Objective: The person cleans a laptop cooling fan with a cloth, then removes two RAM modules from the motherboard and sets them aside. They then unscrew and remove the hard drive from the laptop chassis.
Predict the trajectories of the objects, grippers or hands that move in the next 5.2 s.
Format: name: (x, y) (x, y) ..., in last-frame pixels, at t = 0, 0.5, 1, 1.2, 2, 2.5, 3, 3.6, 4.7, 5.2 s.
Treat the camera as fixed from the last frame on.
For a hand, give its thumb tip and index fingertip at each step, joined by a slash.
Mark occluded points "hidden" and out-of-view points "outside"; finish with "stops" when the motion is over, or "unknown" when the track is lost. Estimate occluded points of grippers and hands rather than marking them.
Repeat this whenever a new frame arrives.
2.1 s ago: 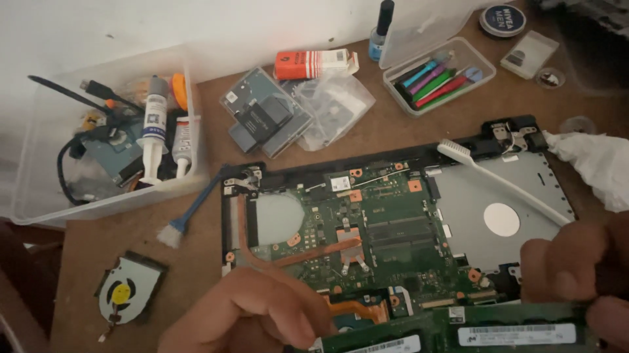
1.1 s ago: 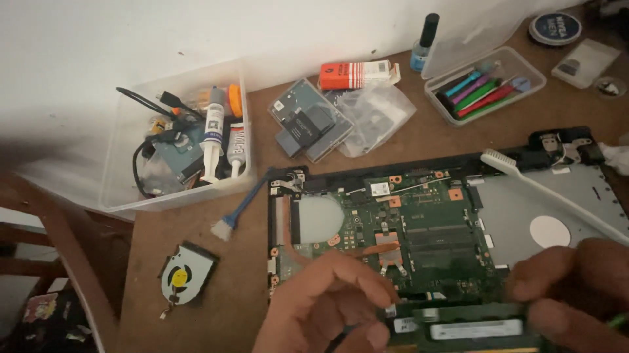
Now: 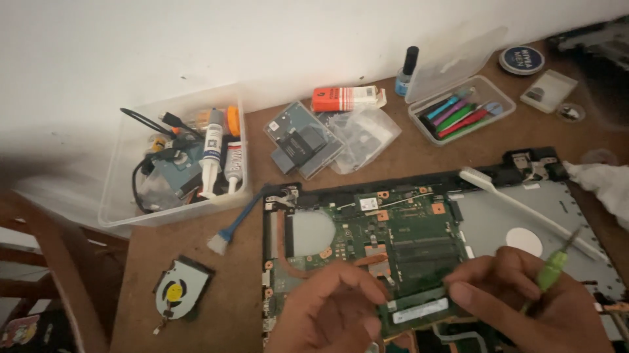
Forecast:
green RAM module with white label: (420, 311) (438, 284) (438, 175) (366, 145) (309, 137) (290, 161) (294, 157) stops
green RAM module with white label: (413, 297) (434, 268) (431, 164) (362, 137) (309, 130) (310, 137) stops
white toothbrush: (529, 213) (529, 213) (529, 213) (529, 213) (529, 213) (529, 213) (529, 213) (529, 213) (497, 272) (465, 273)
small green-handled screwdriver: (550, 272) (576, 252) (546, 166) (439, 133) (361, 106) (335, 129) (346, 120) (582, 221) (576, 298) (522, 297)
left hand: (373, 304)/(377, 292) (375, 305)/(379, 287) (377, 318)/(386, 299) (376, 320)/(387, 302) (372, 325)/(381, 307) (370, 327)/(382, 304) (370, 326)/(382, 298) (323, 251)/(331, 245) (338, 253)/(340, 235) (339, 254)/(344, 236)
right hand: (469, 291)/(506, 297) (479, 263)/(549, 281) (466, 186)/(479, 194) (384, 135)/(406, 144) (320, 129)/(349, 128) (299, 156)/(325, 153) (311, 151)/(320, 160) (518, 234)/(553, 228) (533, 285)/(501, 265) (530, 302)/(466, 248)

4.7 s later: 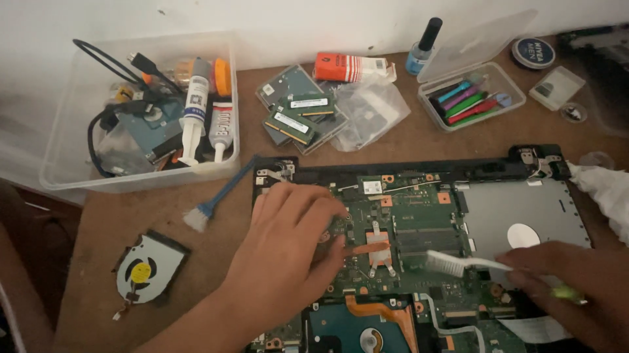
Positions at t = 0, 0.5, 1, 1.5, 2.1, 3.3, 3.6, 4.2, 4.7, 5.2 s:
white toothbrush: (491, 264) (462, 263) (465, 270) (484, 257) (527, 219) (537, 211) (509, 232) (571, 197) (625, 193) (565, 231)
small green-handled screwdriver: (567, 293) (517, 290) (537, 301) (557, 283) (607, 252) (596, 241) (573, 264) outside outside outside
left hand: (342, 237)/(345, 218) (341, 238)/(348, 219) (341, 237)/(346, 221) (332, 230)/(341, 218) (317, 232)/(335, 203) (318, 230)/(346, 205) (319, 229)/(349, 200) (320, 231)/(348, 188) (318, 222)/(349, 186) (321, 222)/(356, 189)
right hand: (525, 278)/(496, 256) (520, 294)/(466, 238) (509, 290)/(472, 268) (532, 276)/(485, 250) (544, 233)/(534, 221) (558, 232)/(547, 211) (542, 257)/(518, 234) (593, 214)/(578, 204) outside (602, 217)/(605, 242)

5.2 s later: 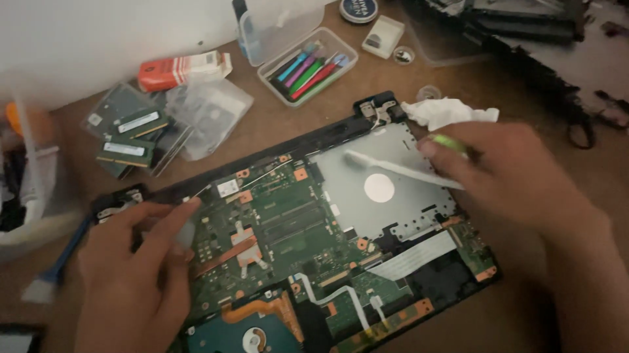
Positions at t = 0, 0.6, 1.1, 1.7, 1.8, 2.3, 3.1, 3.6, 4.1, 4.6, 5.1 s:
small green-handled screwdriver: (450, 145) (469, 146) (398, 241) (400, 278) (403, 284) (400, 295) (391, 295) (431, 262) (446, 235) (421, 285) (438, 272)
wide white ribbon cable: (413, 257) (413, 257) (413, 257) (413, 257) (413, 257) (413, 257) (413, 257) (413, 257) (413, 257) (392, 270) (406, 259)
left hand: (169, 248)/(192, 203) (172, 253)/(189, 202) (174, 250)/(179, 202) (172, 248)/(177, 202) (172, 247)/(175, 200) (170, 253)/(173, 205) (169, 254)/(170, 208) (166, 254)/(168, 209) (181, 251)/(180, 213) (187, 246)/(188, 213) (187, 246)/(186, 214)
right hand: (423, 152)/(438, 172) (432, 158)/(442, 165) (377, 263)/(372, 252) (379, 275)/(368, 259) (396, 279)/(373, 259) (403, 274)/(374, 256) (406, 263)/(372, 251) (407, 268)/(393, 248) (424, 270)/(416, 239) (389, 288)/(393, 258) (405, 276)/(406, 252)

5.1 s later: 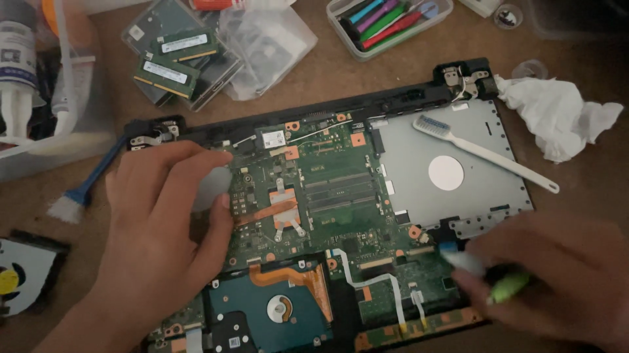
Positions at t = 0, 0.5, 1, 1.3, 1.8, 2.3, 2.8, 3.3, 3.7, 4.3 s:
small green-handled screwdriver: (507, 287) (551, 280) (388, 230) (383, 249) (402, 226) (394, 233) (417, 225) (440, 217) (394, 234) (380, 238)
wide white ribbon cable: (466, 262) (452, 271) hidden hidden hidden hidden hidden (437, 274) hidden hidden
left hand: (222, 197)/(225, 161) (215, 201)/(217, 163) (202, 203)/(212, 169) (198, 203)/(205, 172) (194, 206)/(202, 175) (203, 203)/(210, 172) (204, 203)/(213, 173) (213, 203)/(218, 168) (216, 203)/(219, 166) (211, 198)/(215, 171)
right hand: (461, 281)/(470, 254) (480, 263)/(483, 251) (353, 252)/(350, 244) (356, 261)/(349, 264) (367, 247)/(370, 246) (362, 249)/(364, 249) (379, 240)/(379, 240) (402, 236)/(402, 235) (359, 252)/(356, 246) (355, 256)/(357, 249)

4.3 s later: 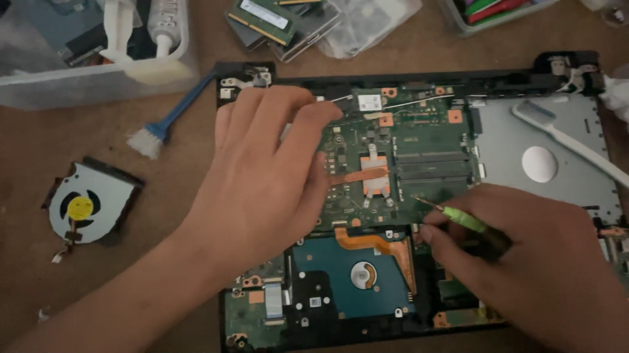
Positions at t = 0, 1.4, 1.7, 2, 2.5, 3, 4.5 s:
small green-handled screwdriver: (464, 220) (455, 223) (456, 222) (464, 222) (478, 222) (475, 229) (456, 228)
right hand: (433, 235)/(431, 229) (436, 233)/(435, 216) (434, 237)/(432, 213) (442, 230)/(443, 227) (450, 232)/(440, 216) (441, 246)/(429, 220) (439, 232)/(447, 224)

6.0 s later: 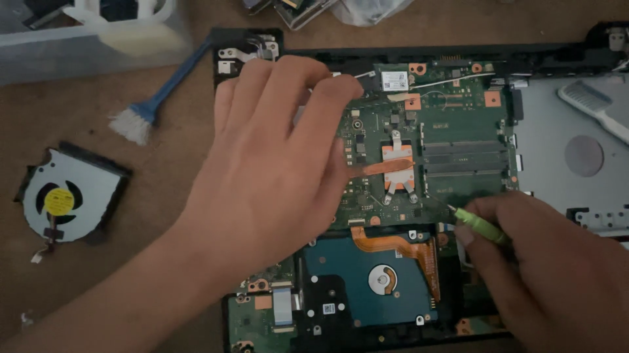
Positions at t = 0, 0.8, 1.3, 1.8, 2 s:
small green-handled screwdriver: (480, 226) (492, 218) (551, 202) outside (616, 208)
narrow white ribbon cable: (468, 263) (473, 258) (491, 241) (474, 259) (474, 259)
right hand: (463, 231)/(471, 205) (471, 227)/(475, 213) (517, 207)/(516, 219) (567, 208)/(566, 208) (561, 221)/(546, 222)

